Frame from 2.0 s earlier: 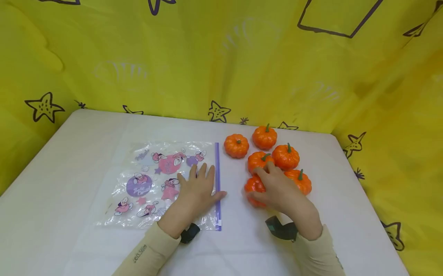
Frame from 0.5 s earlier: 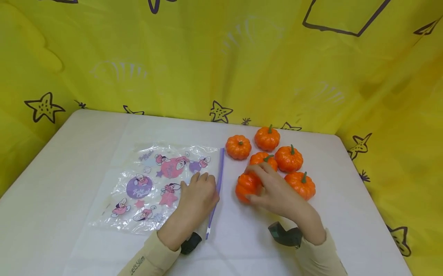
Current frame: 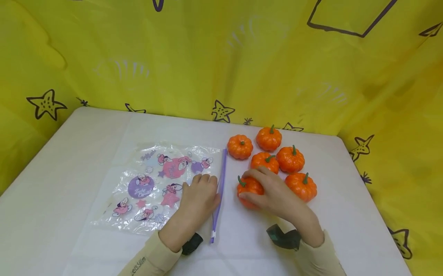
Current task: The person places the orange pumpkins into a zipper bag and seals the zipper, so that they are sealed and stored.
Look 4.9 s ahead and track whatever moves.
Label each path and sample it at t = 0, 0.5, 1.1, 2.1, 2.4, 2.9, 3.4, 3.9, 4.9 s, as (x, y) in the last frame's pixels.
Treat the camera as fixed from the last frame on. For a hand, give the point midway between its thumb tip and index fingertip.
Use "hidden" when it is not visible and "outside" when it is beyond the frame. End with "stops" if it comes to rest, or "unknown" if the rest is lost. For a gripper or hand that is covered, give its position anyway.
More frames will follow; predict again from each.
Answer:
clear printed zipper bag: (164, 189) (164, 189) (165, 190) (167, 193) (173, 204) (170, 198) (169, 195) (169, 191) (168, 188)
small orange pumpkin: (250, 192) (241, 184) (240, 185) (232, 174) (231, 174) (228, 177) (225, 179) (220, 177) (208, 166)
left hand: (219, 191) (220, 192) (221, 193) (222, 185) (227, 183) (230, 180) (229, 178) (228, 178) (221, 173)
right hand: (244, 188) (243, 183) (239, 184) (230, 172) (234, 173) (232, 176) (233, 182) (234, 190) (228, 188)

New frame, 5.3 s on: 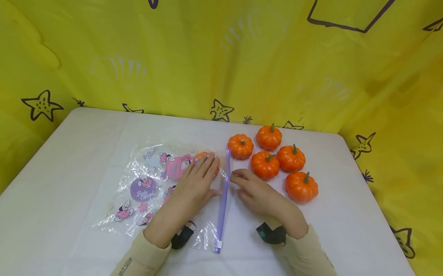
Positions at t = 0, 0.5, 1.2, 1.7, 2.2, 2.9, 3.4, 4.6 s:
small orange pumpkin: (206, 165) (207, 165) (207, 164) (208, 170) (209, 169) (203, 166) (200, 167) (190, 166)
small orange pumpkin: (265, 166) (265, 166) (262, 165) (258, 167) (245, 177) (235, 177) (230, 178) (223, 177)
right hand: (234, 186) (252, 168) (262, 163) (258, 168) (244, 179) (236, 176) (237, 180) (236, 182)

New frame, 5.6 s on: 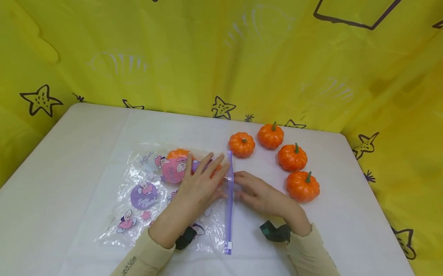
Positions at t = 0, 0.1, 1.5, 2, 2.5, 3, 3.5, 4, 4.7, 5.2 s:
small orange pumpkin: (303, 186) (303, 186) (303, 186) (299, 186) (293, 187) (280, 186) (270, 177) (254, 177) (241, 176) (237, 179)
right hand: (234, 189) (233, 189) (293, 163) (299, 175) (292, 183) (277, 179) (269, 173) (253, 174) (242, 175) (245, 178)

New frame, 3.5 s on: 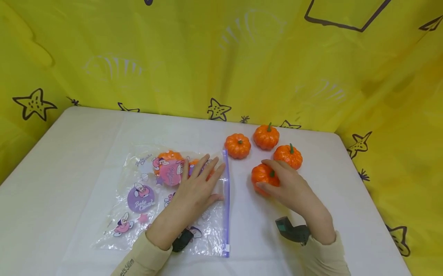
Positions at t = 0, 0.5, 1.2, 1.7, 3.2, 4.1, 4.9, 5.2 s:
small orange pumpkin: (199, 171) (199, 171) (199, 171) (199, 171) (184, 168) (178, 165) (186, 169) (186, 169)
small orange pumpkin: (265, 179) (249, 178) (236, 178) (233, 180) (218, 176) (210, 171) (205, 171) (205, 171)
right hand: (264, 174) (249, 175) (238, 176) (241, 179) (242, 190) (235, 187) (235, 187) (253, 177)

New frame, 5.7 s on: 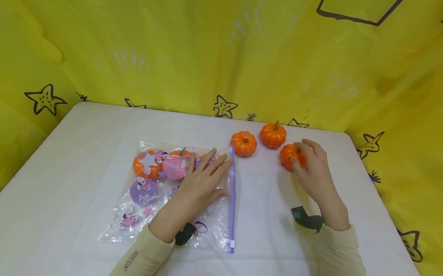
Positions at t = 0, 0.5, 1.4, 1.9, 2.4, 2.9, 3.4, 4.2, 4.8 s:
clear printed zipper bag: (173, 194) (174, 193) (175, 195) (181, 182) (180, 172) (180, 172) (180, 172) (180, 172) hidden
small orange pumpkin: (293, 157) (292, 158) (288, 163) (282, 165) (280, 166) (267, 169) (252, 172) (240, 184) (238, 182)
right hand: (297, 154) (297, 155) (291, 163) (285, 165) (283, 166) (270, 168) (253, 173) (239, 184) (238, 184)

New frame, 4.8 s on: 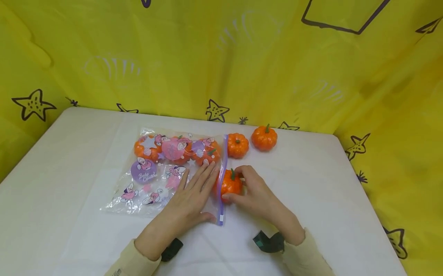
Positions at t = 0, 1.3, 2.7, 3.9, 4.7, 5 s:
small orange pumpkin: (230, 184) (227, 185) (216, 186) (198, 173) stops
right hand: (230, 186) (231, 185) (233, 192) (225, 188) (245, 154) (244, 146)

